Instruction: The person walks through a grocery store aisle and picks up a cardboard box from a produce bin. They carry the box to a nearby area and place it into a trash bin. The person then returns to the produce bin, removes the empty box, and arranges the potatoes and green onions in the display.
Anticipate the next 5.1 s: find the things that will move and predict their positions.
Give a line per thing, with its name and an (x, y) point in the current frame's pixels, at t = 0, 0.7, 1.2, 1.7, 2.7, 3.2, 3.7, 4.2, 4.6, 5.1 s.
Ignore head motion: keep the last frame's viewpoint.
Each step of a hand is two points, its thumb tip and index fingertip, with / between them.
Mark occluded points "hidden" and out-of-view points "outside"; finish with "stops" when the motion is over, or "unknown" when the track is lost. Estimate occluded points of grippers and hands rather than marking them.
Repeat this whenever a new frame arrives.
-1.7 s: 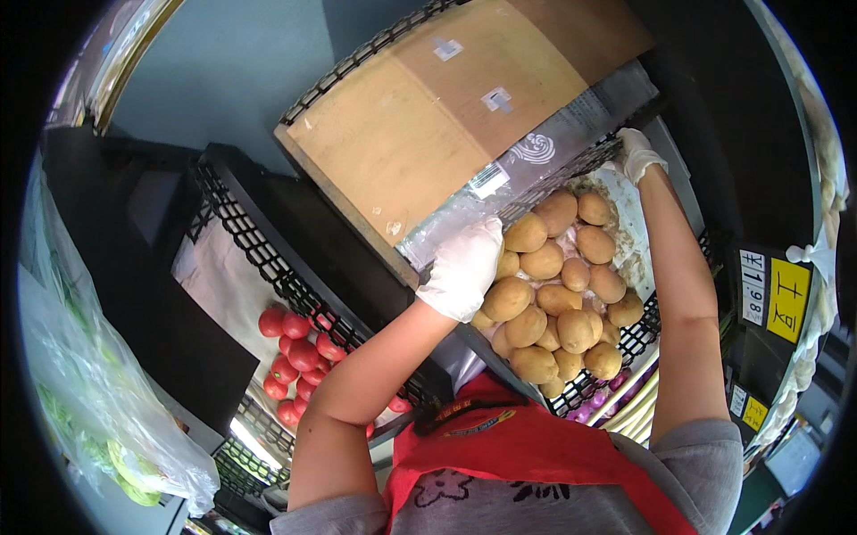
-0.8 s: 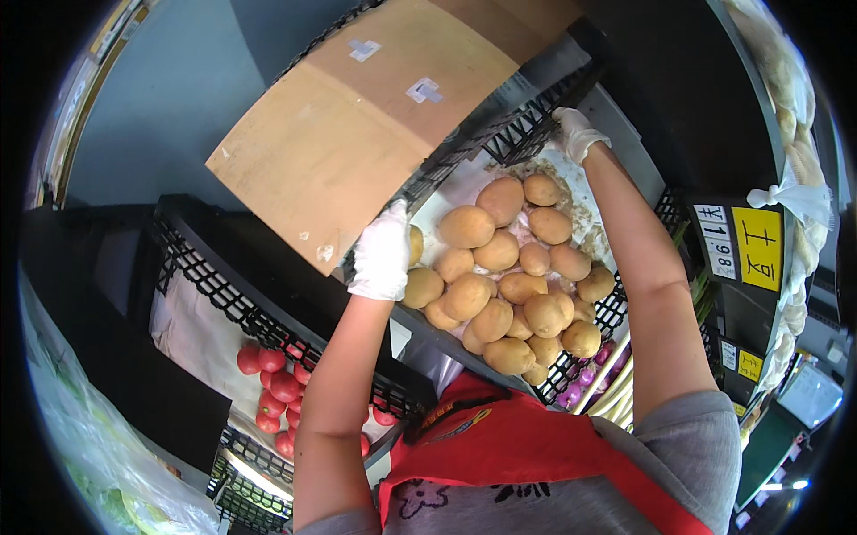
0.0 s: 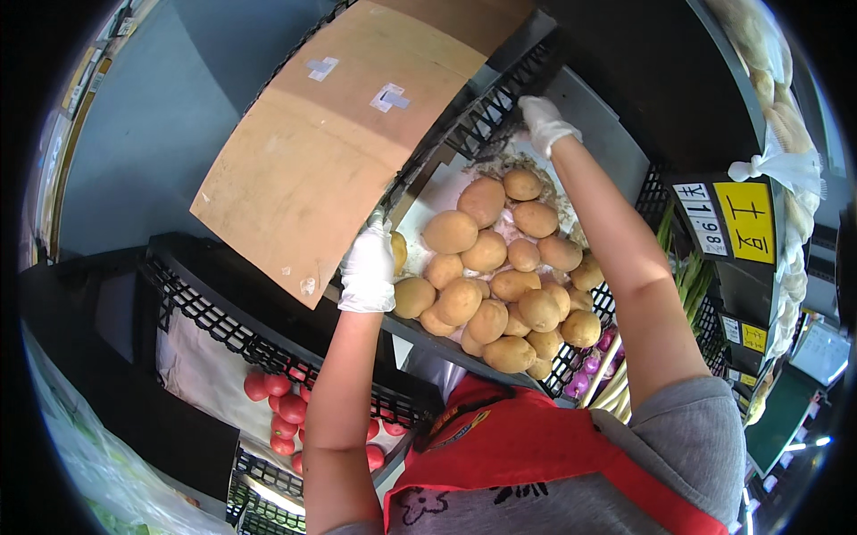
flat brown cardboard sheet: (359, 114) (359, 114) (359, 114) (357, 115) (357, 117) (364, 121) (357, 135) (355, 124) (343, 124) (352, 120)
black plastic mesh divider: (469, 127) (430, 141) (409, 164) (384, 183) stops
left hand: (378, 227)/(375, 223) (399, 221)/(381, 189) (293, 273)/(252, 271) (213, 201)/(194, 208) (216, 214)/(226, 204) (231, 217)/(243, 216) (222, 213)/(228, 210) (248, 210)/(238, 217) (245, 209)/(237, 215) (259, 215)/(256, 224)
right hand: (497, 114)/(502, 105) (488, 75)/(481, 95) (490, 75)/(495, 60) (468, 47)/(488, 62) (476, 53)/(469, 50) (477, 46)/(472, 45) (449, 66)/(449, 80) (401, 154)/(399, 167) (385, 134)/(388, 110) (363, 190)/(329, 155)

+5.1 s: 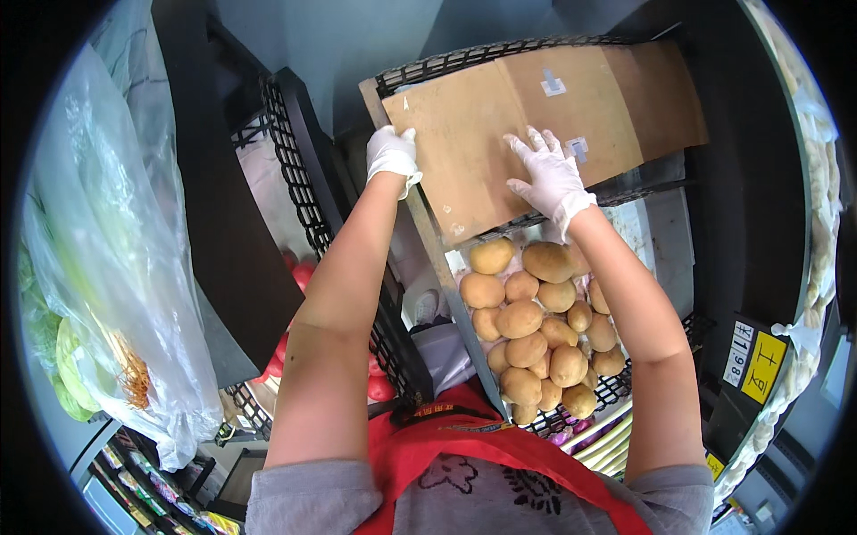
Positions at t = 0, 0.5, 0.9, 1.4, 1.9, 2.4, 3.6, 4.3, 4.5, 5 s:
flat brown cardboard sheet: (549, 127) (553, 122) (550, 123) (553, 122) (558, 123) (443, 74) (560, 124) (559, 125) (557, 123) (566, 130)
left hand: (413, 129)/(398, 133) (413, 133)/(392, 137) (412, 107)/(391, 97) (408, 106)/(399, 100) (394, 88)/(402, 96) (357, 49)/(367, 52) (428, 112)/(411, 115) (450, 126)/(445, 114) (457, 127)/(452, 114) (388, 94)/(396, 98)
right hand: (517, 182)/(513, 136) (508, 175)/(522, 115) (538, 140)/(571, 115) (612, 150)/(606, 153) (662, 144)/(648, 131) (716, 116)/(709, 103) (603, 134)/(618, 104) (552, 142)/(565, 89) (556, 120)/(552, 63) (533, 104)/(508, 68)

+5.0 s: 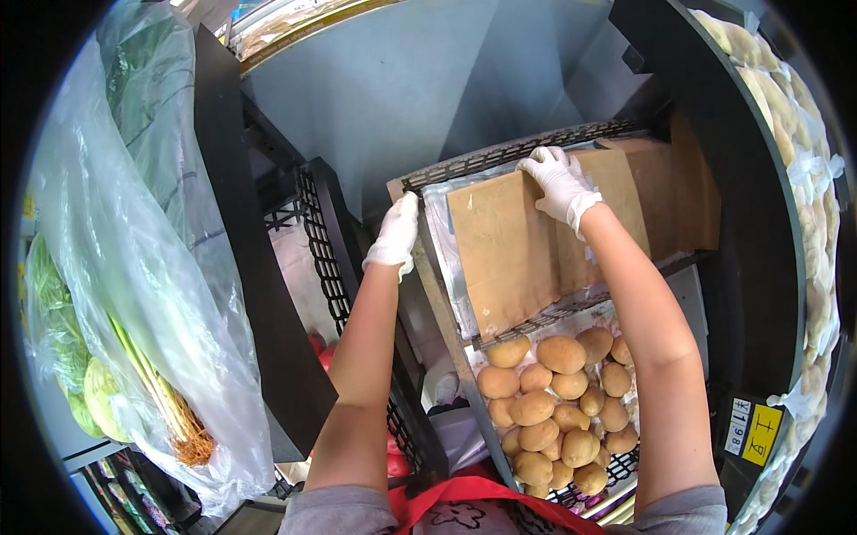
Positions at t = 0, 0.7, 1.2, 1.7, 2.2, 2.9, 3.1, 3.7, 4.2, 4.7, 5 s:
gray plastic liner sheet: (439, 221) (496, 173) (490, 170) (498, 161) (515, 154) (547, 157) (531, 162) stops
left hand: (412, 195)/(419, 197) (444, 208)/(452, 190) (439, 179)/(430, 156) (537, 196)/(537, 149) (535, 189)/(544, 171) (530, 158)/(527, 154) (513, 182)/(512, 171) (541, 199)/(534, 175) (529, 196)/(518, 173) stops
right hand: (546, 203)/(522, 168) (554, 198)/(529, 170) (547, 194)/(525, 174) (550, 199)/(539, 173) (602, 203)/(595, 157) (584, 205)/(582, 172) (581, 205)/(578, 174) (614, 191)/(594, 156) (601, 178)/(595, 157) (592, 184)/(589, 152) (581, 193)/(584, 166)

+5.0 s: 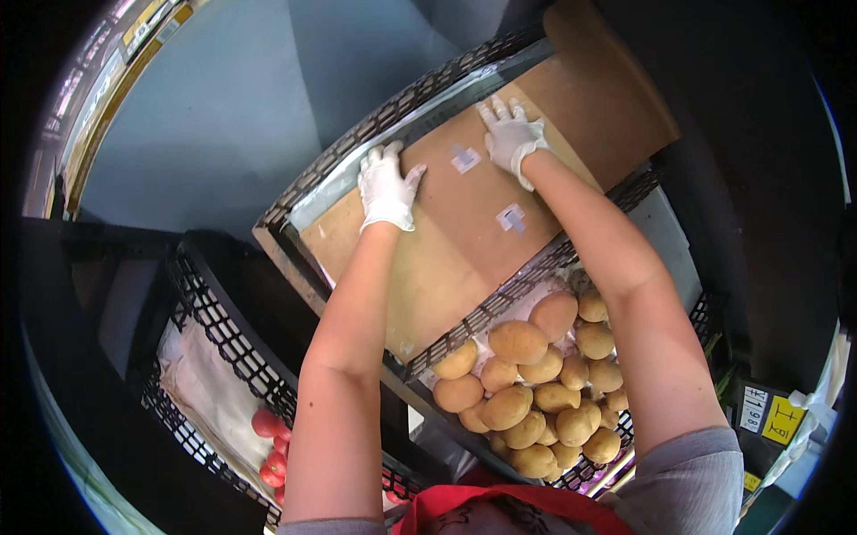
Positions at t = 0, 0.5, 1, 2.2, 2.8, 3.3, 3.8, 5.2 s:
flat brown cardboard sheet: (487, 193) (486, 194) (487, 193) (498, 195) (487, 193) (477, 197) (485, 201) (474, 182)
left hand: (422, 170)/(400, 145) (433, 196)/(414, 158) (421, 202)/(406, 163) (425, 206)/(412, 165) (427, 205)/(412, 165) (423, 198)/(405, 162) (307, 213)/(305, 206) (436, 323)/(435, 244)
right hand: (489, 138)/(484, 105) (479, 134)/(482, 102) (497, 108)/(500, 88) (571, 56)/(568, 56) (552, 60)/(545, 56) (487, 134)/(483, 96) (480, 228)/(471, 152) (518, 165)/(528, 134)

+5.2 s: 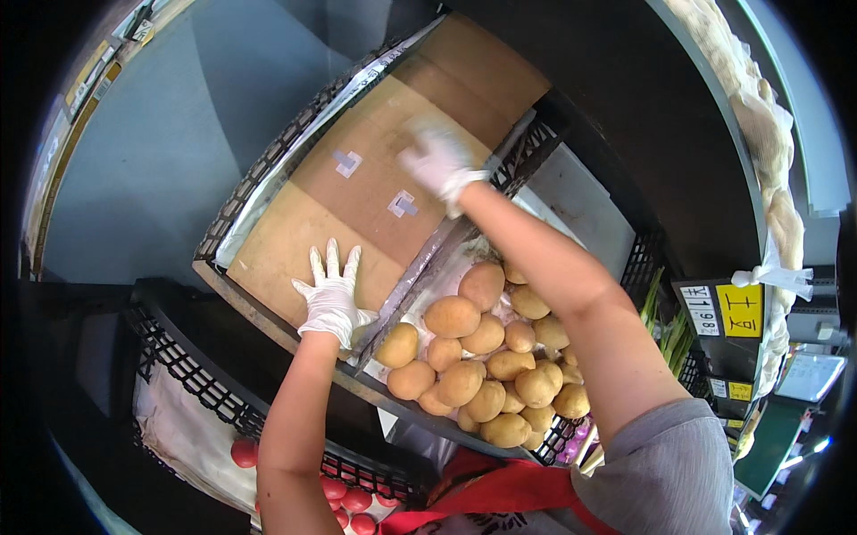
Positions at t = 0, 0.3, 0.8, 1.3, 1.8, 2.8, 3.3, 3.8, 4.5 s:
black plastic mesh divider: (449, 247) (462, 235) (457, 233) (451, 237) stops
right hand: (416, 155)/(422, 126) (548, 134)/(548, 142) (531, 129)/(532, 135) (528, 125)/(539, 133) (526, 82)/(548, 67) (400, 144)/(404, 96) (393, 157)/(400, 106) (397, 90)/(407, 67) (441, 91)/(456, 59)

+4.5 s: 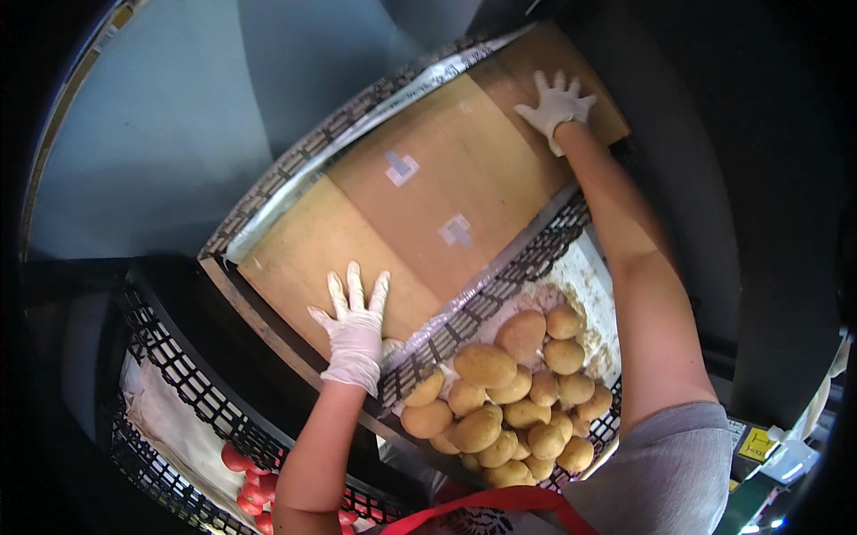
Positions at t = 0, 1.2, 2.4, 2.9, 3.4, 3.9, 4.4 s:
flat brown cardboard sheet: (431, 195) (449, 212) stops
bunch of large green onions: (602, 501) (602, 501) (642, 497) (621, 483) (616, 485) (617, 481) (618, 490)
left hand: (398, 350)/(383, 276) (366, 330)/(345, 280) (557, 507)/(562, 490) (555, 476)/(548, 464) (557, 471)/(557, 463) (577, 476)/(565, 462) (582, 481)/(569, 469)
right hand: (519, 105)/(541, 73) (519, 456)/(519, 447) (579, 520)/(586, 510) (583, 515)/(607, 505) (591, 512)/(607, 493) (596, 503)/(601, 490) (590, 499)/(601, 489)

